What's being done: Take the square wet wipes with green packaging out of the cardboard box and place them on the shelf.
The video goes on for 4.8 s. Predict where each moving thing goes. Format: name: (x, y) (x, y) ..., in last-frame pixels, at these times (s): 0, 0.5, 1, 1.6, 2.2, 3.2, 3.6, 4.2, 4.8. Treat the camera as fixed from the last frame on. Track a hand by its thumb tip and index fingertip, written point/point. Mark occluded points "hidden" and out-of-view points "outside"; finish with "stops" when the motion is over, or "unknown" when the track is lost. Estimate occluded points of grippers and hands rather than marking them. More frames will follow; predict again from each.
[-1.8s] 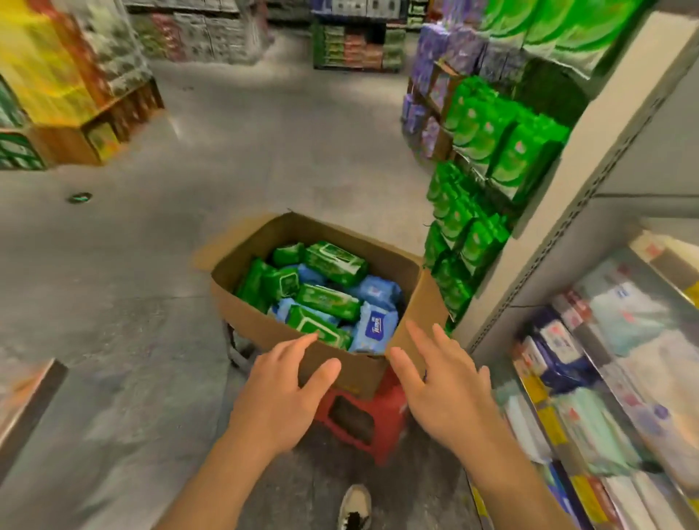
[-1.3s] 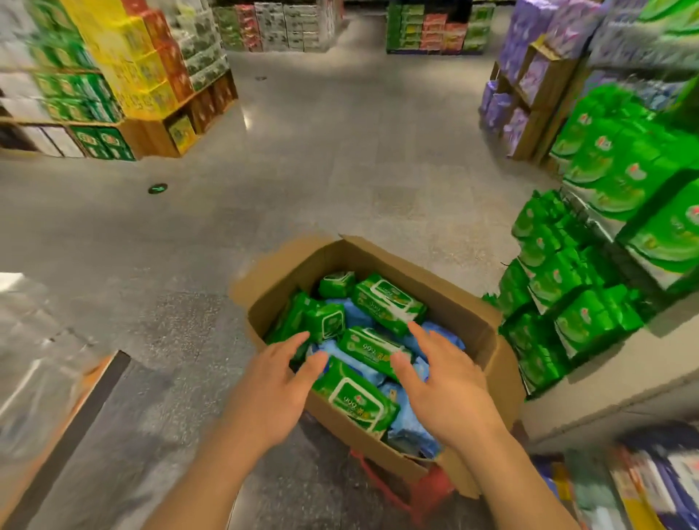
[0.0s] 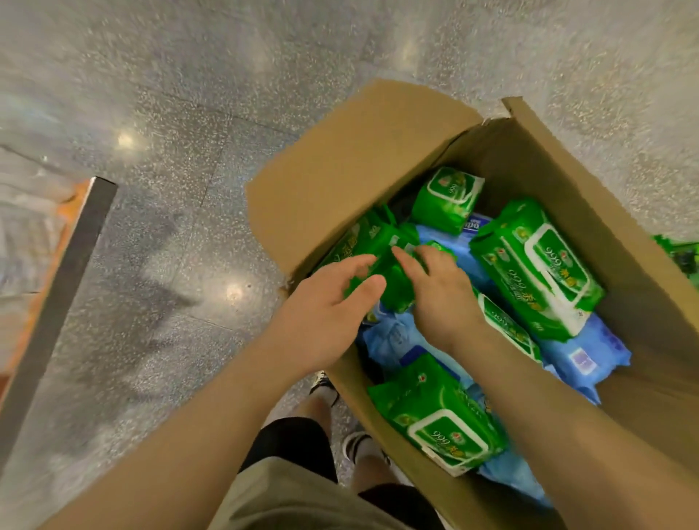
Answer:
small square green wet wipes pack: (402, 278) (410, 277) (406, 308) (384, 291) (385, 289) (555, 459) outside hidden hidden
small square green wet wipes pack: (448, 200) (448, 200) (448, 200) (447, 198) (438, 203) (682, 449) outside hidden hidden
left hand: (377, 274)/(374, 251) (385, 280)/(381, 251) (433, 308)/(408, 251) (395, 283)/(378, 258) (394, 277)/(376, 255) (649, 369)/(565, 335) outside unknown
right hand: (425, 304)/(401, 250) (423, 309)/(427, 266) (415, 299)/(427, 272) (454, 183)/(469, 190) (426, 184)/(461, 195) outside unknown

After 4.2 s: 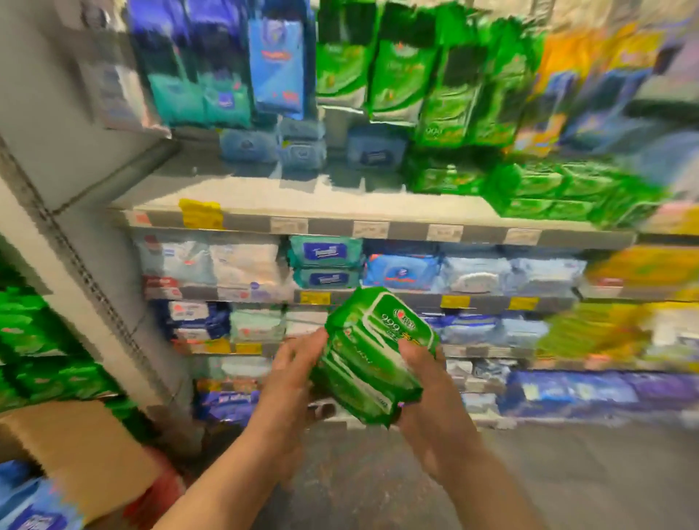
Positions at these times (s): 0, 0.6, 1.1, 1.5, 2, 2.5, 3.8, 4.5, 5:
small square green wet wipes pack: (360, 387) (455, 273) (498, 240) (554, 227) (549, 207) (552, 200) (547, 208) (556, 189) (540, 189)
small square green wet wipes pack: (384, 341) (470, 235) (515, 205) (581, 198) (598, 181) (595, 189) (590, 202) (609, 189) (626, 177)
left hand: (327, 333)/(332, 333) (459, 231)/(453, 237) (503, 195)/(492, 216) (556, 189)/(539, 199) (550, 193)/(528, 192) (553, 189)/(534, 184) (538, 201)/(532, 186) (567, 188)/(528, 156) (536, 196)/(510, 168)
right hand: (387, 347)/(385, 330) (484, 242)/(483, 239) (528, 205)/(520, 208) (575, 210)/(555, 199) (593, 206)/(590, 168) (593, 211)/(581, 179) (581, 223)/(584, 189) (558, 200)/(548, 169) (546, 203)/(539, 171)

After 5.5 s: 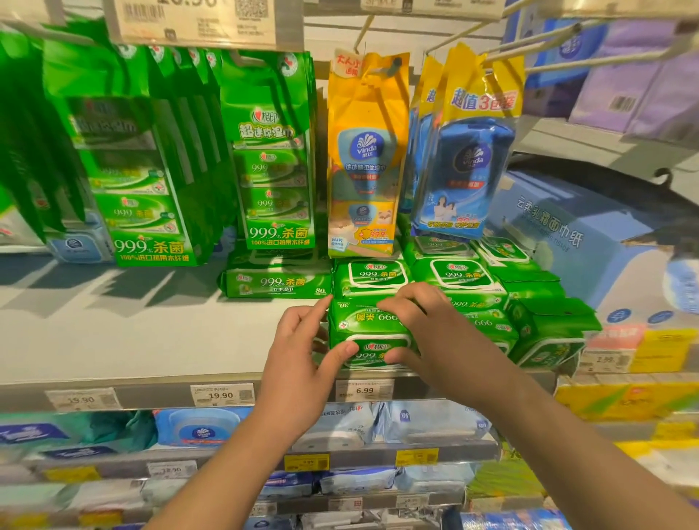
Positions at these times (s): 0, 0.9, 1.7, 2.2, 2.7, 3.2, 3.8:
left hand: (354, 342)/(329, 293) (324, 405)/(304, 355) unknown
right hand: (385, 359)/(379, 303) (356, 377)/(355, 333) unknown

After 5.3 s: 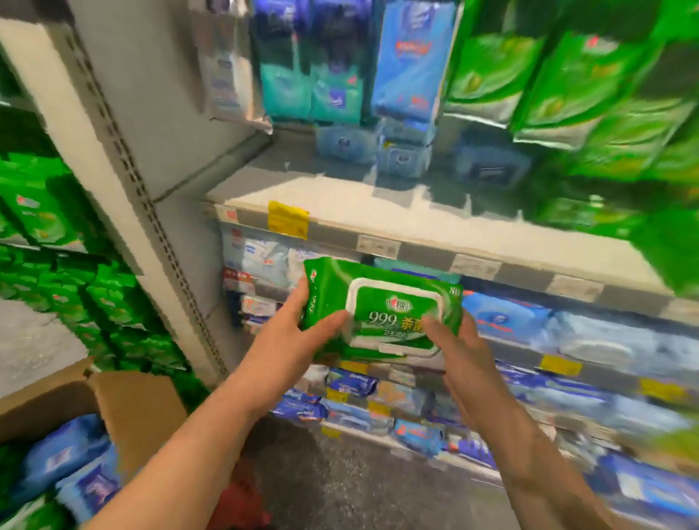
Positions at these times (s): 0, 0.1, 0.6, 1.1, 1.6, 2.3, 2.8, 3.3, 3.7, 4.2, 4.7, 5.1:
long green wet wipes pack: (382, 311) (430, 306) (553, 254) (580, 229) (587, 237) (597, 236) stops
left hand: (355, 316)/(335, 272) (413, 331)/(392, 270) (521, 273)/(522, 238) (562, 235)/(545, 227) (570, 240)/(558, 231) (573, 243)/(558, 227) (557, 248)/(522, 217) (414, 304)/(350, 277) (109, 517)/(42, 509) outside outside outside
right hand: (416, 315)/(430, 297) (474, 310)/(487, 299) (583, 255)/(586, 255) (597, 233)/(618, 222) (606, 269)/(636, 243) (616, 270)/(631, 242) (588, 246)/(574, 231) (430, 280)/(415, 253) (155, 462)/(147, 414) outside outside outside

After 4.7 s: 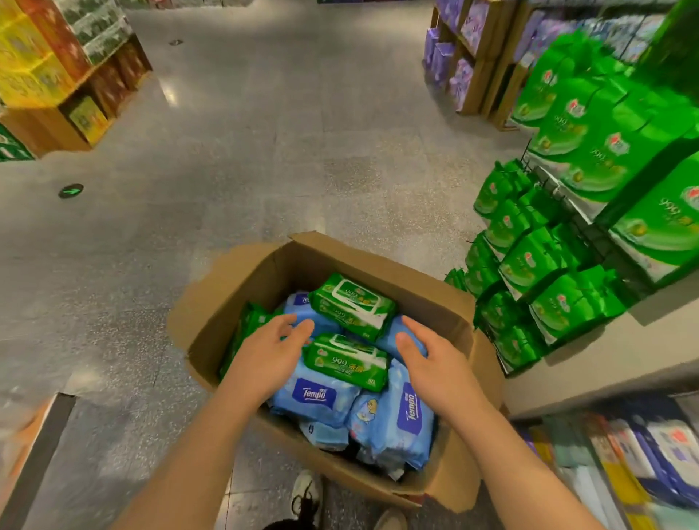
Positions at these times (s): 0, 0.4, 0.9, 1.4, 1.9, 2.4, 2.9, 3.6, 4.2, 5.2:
long green wet wipes pack: (353, 306) (353, 306) (353, 303) (361, 313) (504, 388) outside hidden hidden hidden hidden
left hand: (309, 318)/(300, 312) (314, 280)/(311, 284) (330, 282)/(325, 292) (333, 294)/(325, 300) (470, 358)/(459, 341) outside unknown
right hand: (399, 331)/(402, 311) (377, 307)/(390, 308) (377, 319)/(379, 322) (391, 324)/(385, 328) (566, 430)/(560, 422) unknown

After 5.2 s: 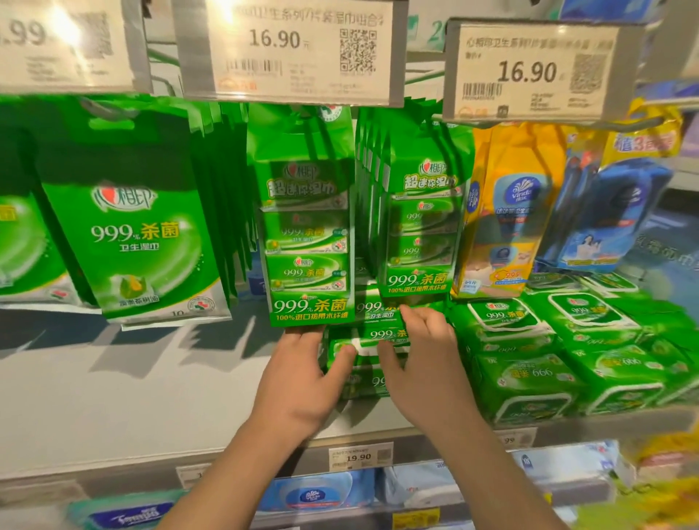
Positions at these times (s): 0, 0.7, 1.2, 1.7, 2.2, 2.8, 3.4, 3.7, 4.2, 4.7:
long green wet wipes pack: (382, 311) (377, 296) (377, 296) hidden hidden hidden hidden hidden hidden hidden
left hand: (351, 346)/(340, 331) (367, 368)/(339, 326) (311, 446)/(279, 379) outside unknown
right hand: (380, 338)/(401, 302) (375, 344)/(398, 310) (321, 403)/(332, 354) outside unknown

